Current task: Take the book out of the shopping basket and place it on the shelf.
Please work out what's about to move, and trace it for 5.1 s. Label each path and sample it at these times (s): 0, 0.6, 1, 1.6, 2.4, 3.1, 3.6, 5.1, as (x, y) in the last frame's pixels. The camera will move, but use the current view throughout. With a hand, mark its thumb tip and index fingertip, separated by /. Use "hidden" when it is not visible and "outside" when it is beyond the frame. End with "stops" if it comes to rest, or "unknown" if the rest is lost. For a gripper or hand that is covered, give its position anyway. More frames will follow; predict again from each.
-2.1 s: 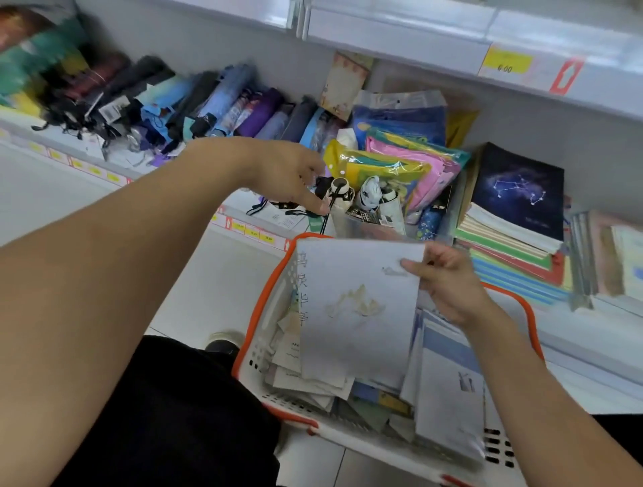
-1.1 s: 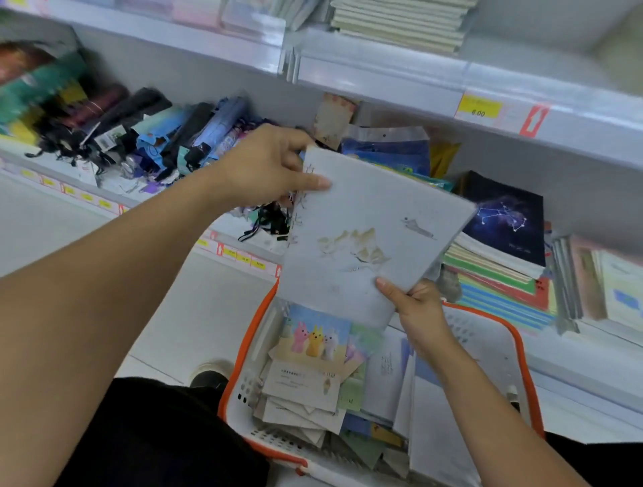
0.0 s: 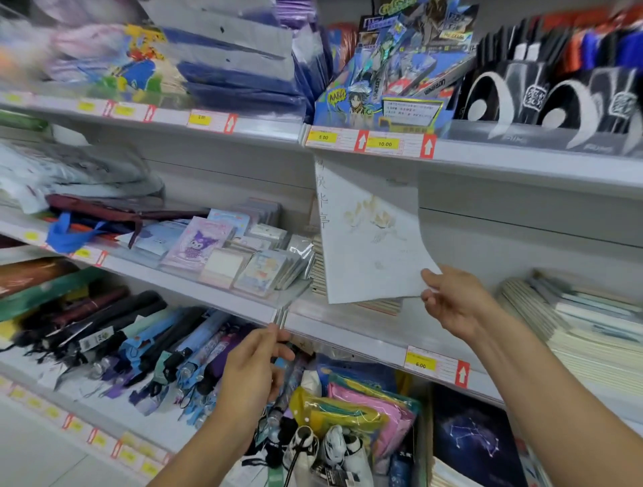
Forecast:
large white notebook with gold picture: (370, 229) (376, 241) (359, 242) hidden hidden hidden (364, 255) hidden
blue notebook with three rabbits: outside outside outside outside outside outside (332, 424) (359, 237)
pastel notebook with bear bottles: outside outside outside outside outside outside (323, 455) (359, 234)
left hand: (271, 325)/(288, 340) (291, 331)/(304, 336) (287, 335)/(299, 341) (311, 480)/outside outside (272, 461)/(309, 397) (317, 394)/(325, 369) (284, 326)/(296, 328)
right hand: (421, 272)/(414, 270) (417, 257)/(414, 260) (375, 247)/(397, 266) outside outside outside (370, 387)/(377, 393) (378, 241)/(396, 247)

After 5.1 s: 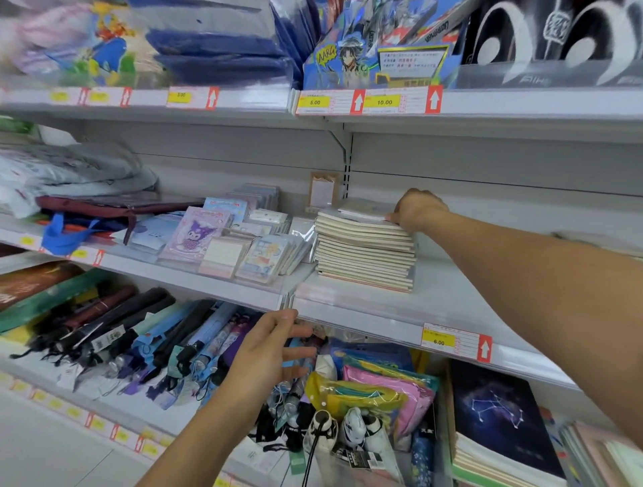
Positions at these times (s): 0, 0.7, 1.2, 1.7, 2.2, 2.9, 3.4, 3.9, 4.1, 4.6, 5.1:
blue notebook with three rabbits: (364, 211) hidden hidden hidden hidden (371, 231) hidden hidden hidden hidden hidden
pastel notebook with bear bottles: (364, 208) hidden hidden hidden hidden (370, 229) hidden hidden hidden hidden hidden
green notebook with orange bear: hidden outside outside outside (271, 482) (338, 374) (371, 201) hidden hidden hidden hidden
pink notebook with teacup: hidden outside outside outside outside (334, 373) (371, 197) (370, 215) stops
left hand: (289, 311)/(302, 313) (321, 478)/(308, 475) outside (277, 446)/(313, 393) (318, 426)/(289, 445) (311, 347)/(294, 297) (273, 300)/(290, 292) (304, 341)/(307, 358) (309, 465)/(293, 463) (316, 484)/(303, 480) (331, 460)/(328, 447)
right hand: (385, 214)/(405, 219) outside outside outside outside (359, 401)/(355, 376) (402, 205)/(394, 205) (386, 219)/(391, 234) outside outside outside

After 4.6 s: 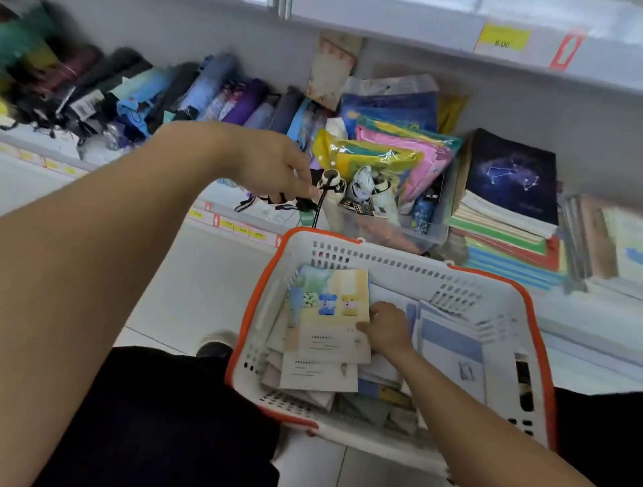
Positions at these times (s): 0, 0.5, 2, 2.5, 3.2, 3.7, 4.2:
notebook with blue and yellow koalas: (335, 315) (318, 169) hidden hidden hidden hidden hidden
blue notebook with three rabbits: (318, 367) (318, 367) outside outside outside stops
notebook with blue and yellow koalas: hidden hidden hidden hidden (316, 323) (342, 317) (350, 324)
left hand: (324, 193)/(311, 197) (342, 165)/(338, 162) (322, 9)/outside outside (325, 154)/(312, 163) (324, 180)/(314, 186) (322, 193)/(312, 195)
right hand: (355, 325)/(365, 326) (390, 204)/(366, 214) (386, 118)/(378, 93) outside (325, 280)/(352, 288) (365, 331)/(370, 322) (398, 315)/(400, 323)

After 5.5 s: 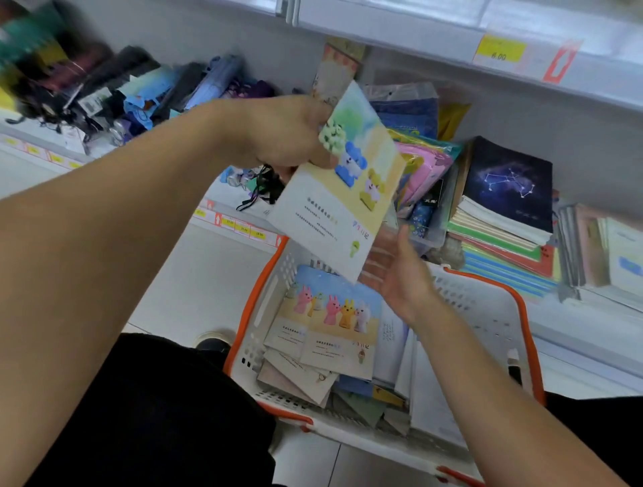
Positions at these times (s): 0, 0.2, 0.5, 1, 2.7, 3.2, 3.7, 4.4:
notebook with blue and yellow koalas: (340, 183) (308, 189) (282, 174) (339, 129) hidden hidden hidden hidden
blue notebook with three rabbits: (344, 327) (342, 324) (378, 294) (347, 97) hidden hidden hidden hidden
blue notebook with three rabbits: (294, 313) (294, 313) (294, 313) (294, 313) (294, 313) (346, 314) (348, 167) (295, 198)
left hand: (331, 163)/(343, 154) (301, 163)/(327, 97) (278, 145)/(300, 145) (320, 74)/outside (306, 217)/(290, 213) unknown
right hand: (391, 228)/(361, 245) (342, 330)/(371, 328) (396, 287)/(390, 280) (377, 107)/(372, 110) (327, 294)/(360, 297) (370, 309)/(374, 302) (383, 214)/(363, 229) (340, 302)/(370, 287)

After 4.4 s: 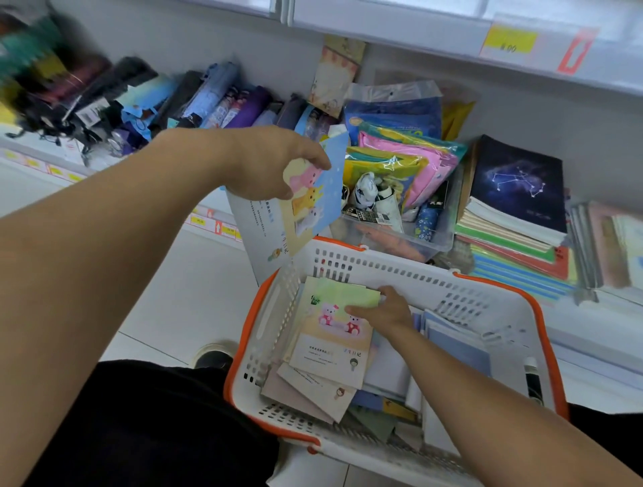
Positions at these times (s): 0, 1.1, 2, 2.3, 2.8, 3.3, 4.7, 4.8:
blue notebook with three rabbits: (291, 206) (362, 65) hidden hidden hidden hidden hidden hidden
green notebook with two pink bears: (335, 331) (345, 89) outside stops
peach floral notebook: hidden (329, 313) (329, 313) (329, 313) (348, 327) (361, 218) outside outside
pastel notebook with bear bottles: hidden hidden hidden hidden (339, 372) (339, 372) (348, 24) outside
left hand: (292, 189)/(332, 156) (322, 76)/(307, 4) outside (317, 220)/(301, 220) (320, 217)/(312, 214) (332, 215)/(320, 211) (328, 66)/outside (315, 23)/outside
right hand: (346, 310)/(376, 293) (412, 69)/(436, 65) outside (338, 289)/(370, 286) (370, 312)/(374, 290) (407, 206)/(392, 203) (385, 59)/(405, 74) (384, 57)/(393, 64)

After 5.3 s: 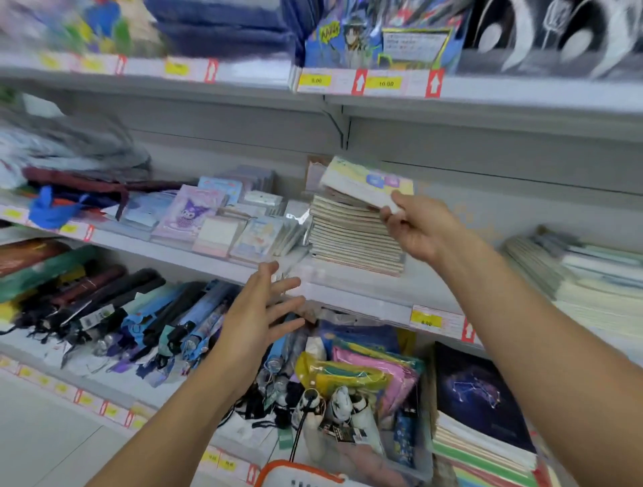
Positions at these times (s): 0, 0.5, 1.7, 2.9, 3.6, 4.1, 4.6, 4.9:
pastel notebook with bear bottles: (368, 184) (361, 209) (361, 209) (361, 209) hidden hidden hidden hidden
light blue illustrated notebook: outside outside outside hidden (372, 189) hidden hidden hidden
cream illustrated notebook: outside outside outside (302, 399) (372, 185) hidden hidden hidden
left hand: (267, 267)/(282, 258) (304, 350)/(302, 360) (276, 414)/(315, 363) (292, 337)/(289, 300) (268, 282)/(285, 277) (305, 453)/(297, 448) (304, 448)/(298, 443) (315, 460)/(285, 448)
right hand: (392, 197)/(387, 194) (352, 371)/(355, 379) outside (341, 379)/(337, 363) (392, 189)/(387, 191) outside outside outside

